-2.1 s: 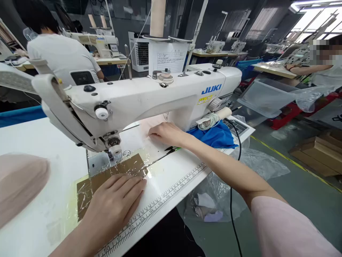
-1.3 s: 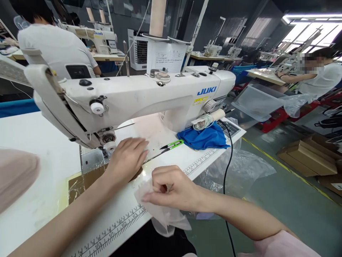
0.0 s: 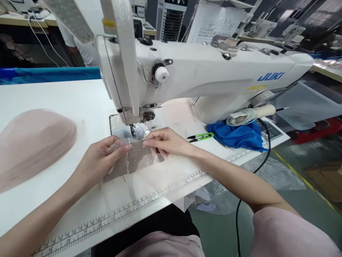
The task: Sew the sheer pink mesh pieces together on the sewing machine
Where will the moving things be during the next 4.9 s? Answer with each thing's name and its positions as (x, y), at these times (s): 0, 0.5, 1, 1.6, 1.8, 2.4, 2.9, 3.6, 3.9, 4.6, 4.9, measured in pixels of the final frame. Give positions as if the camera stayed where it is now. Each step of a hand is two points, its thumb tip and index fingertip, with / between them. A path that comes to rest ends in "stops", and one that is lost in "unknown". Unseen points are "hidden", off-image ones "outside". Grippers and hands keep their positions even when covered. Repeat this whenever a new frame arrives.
sheer pink mesh piece: (127, 171) (128, 170) (129, 173) (130, 176) (132, 174) (133, 174) (131, 174) (131, 191) (135, 178) (143, 165) (144, 163)
sheer pink mesh piece: (174, 178) (185, 132) (174, 128) hidden hidden hidden hidden hidden hidden hidden hidden
right hand: (144, 145)/(145, 150) (195, 122)/(185, 122) (173, 134)/(164, 128) (135, 154)/(136, 156) (136, 152)/(135, 151) (137, 153)/(134, 152) (136, 152)/(132, 153) (143, 164)/(143, 172) (139, 147)/(138, 151) (143, 136)/(142, 140) (143, 142)/(140, 138)

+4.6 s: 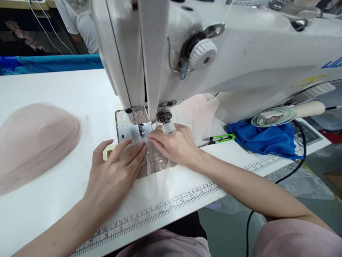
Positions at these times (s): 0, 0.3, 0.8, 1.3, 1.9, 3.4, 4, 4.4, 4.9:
sheer pink mesh piece: (153, 171) (154, 169) (155, 166) (156, 164) (155, 163) (150, 143) (151, 149) (149, 148) (148, 145)
left hand: (139, 158)/(150, 147) (142, 156)/(151, 140) (144, 154)/(148, 138) (146, 155)/(147, 138) (145, 153)/(147, 137) (143, 149)/(125, 164) (139, 166)/(152, 156) (140, 170)/(151, 157) (139, 157)/(148, 144)
right hand: (152, 137)/(151, 141) (152, 144)/(149, 138) (151, 140)/(151, 138) (151, 139)/(150, 137) (151, 137)/(149, 133) (164, 136)/(153, 138) (163, 158)/(162, 167) (161, 158)/(159, 164) (160, 146)/(155, 151)

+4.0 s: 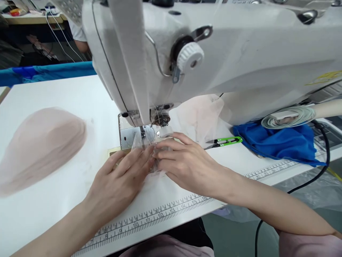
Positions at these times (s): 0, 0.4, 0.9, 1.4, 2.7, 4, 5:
sheer pink mesh piece: (151, 152) (149, 151) (148, 147) (147, 147) (146, 145) (144, 140) (141, 138)
left hand: (139, 169)/(152, 159) (139, 173)/(151, 160) (139, 160)/(149, 146) (138, 159)/(147, 147) (135, 167)/(149, 154) (133, 157)/(146, 148) (132, 150)/(143, 142)
right hand: (162, 161)/(162, 170) (161, 161)/(159, 167) (160, 148)/(155, 154) (155, 149)/(152, 154) (157, 153)/(153, 159) (153, 145)/(149, 148) (150, 142)/(148, 144)

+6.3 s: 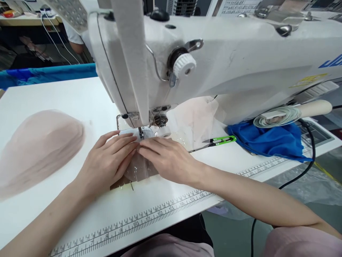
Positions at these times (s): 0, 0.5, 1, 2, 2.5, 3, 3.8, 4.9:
sheer pink mesh piece: (142, 161) (147, 162) (149, 162) (149, 160) (147, 150) (146, 151) (144, 149) (143, 142)
left hand: (131, 153)/(141, 145) (140, 156)/(145, 144) (143, 160)/(147, 144) (143, 164)/(146, 148) (139, 165)/(143, 158) (135, 164)/(146, 152) (136, 161)/(150, 149) (134, 161)/(144, 151)
right hand: (154, 149)/(144, 150) (152, 147)/(147, 140) (151, 147)/(148, 139) (152, 148)/(147, 144) (151, 160)/(148, 155) (151, 159)/(151, 163) (152, 153)/(147, 154) (151, 151)/(147, 151)

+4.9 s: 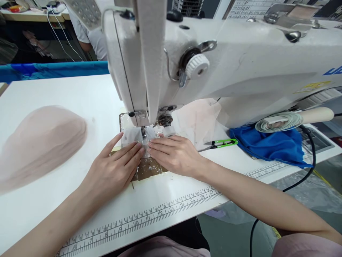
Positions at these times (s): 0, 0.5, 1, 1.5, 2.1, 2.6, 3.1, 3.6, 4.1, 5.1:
sheer pink mesh piece: (146, 141) (144, 135) (143, 134) (143, 132) (143, 133) (141, 131) (148, 163) (136, 168) (135, 173) (144, 177)
left hand: (136, 160)/(146, 150) (136, 153)/(145, 143) (140, 158)/(143, 147) (139, 153)/(141, 140) (139, 149)/(141, 135) (137, 149)/(135, 138) (141, 162)/(141, 149) (125, 143)/(125, 147) (140, 154)/(143, 155) (147, 164)/(143, 162)
right hand: (154, 151)/(149, 150) (154, 144)/(148, 145) (158, 146)/(149, 147) (158, 142)/(147, 142) (160, 139)/(148, 137) (167, 136)/(153, 137) (160, 141)/(155, 141) (152, 163)/(155, 163) (142, 169)/(147, 161) (147, 167)/(152, 164)

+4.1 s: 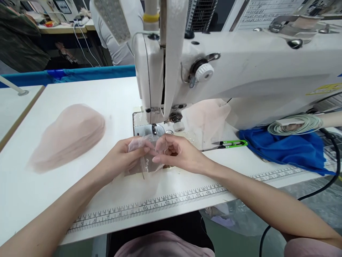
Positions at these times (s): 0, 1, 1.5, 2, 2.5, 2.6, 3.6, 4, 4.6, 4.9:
sheer pink mesh piece: (147, 161) (155, 165) (154, 168) (153, 166) (153, 167) (153, 167) (153, 170) (157, 163) (159, 161) (159, 160)
left hand: (152, 146)/(154, 148) (158, 155)/(154, 154) (154, 151)/(156, 149) (154, 150)/(152, 151) (155, 150)/(151, 153) (155, 150)/(152, 153) (150, 154)/(148, 149) (149, 158)/(162, 149) (154, 153)/(161, 144) (154, 153)/(161, 141)
right hand: (154, 158)/(158, 153) (158, 157)/(162, 155) (162, 152)/(160, 149) (160, 152)/(157, 147) (160, 154)/(157, 150) (159, 154)/(156, 151) (160, 150)/(160, 155) (161, 143)/(163, 148) (170, 143)/(161, 141) (169, 143)/(163, 141)

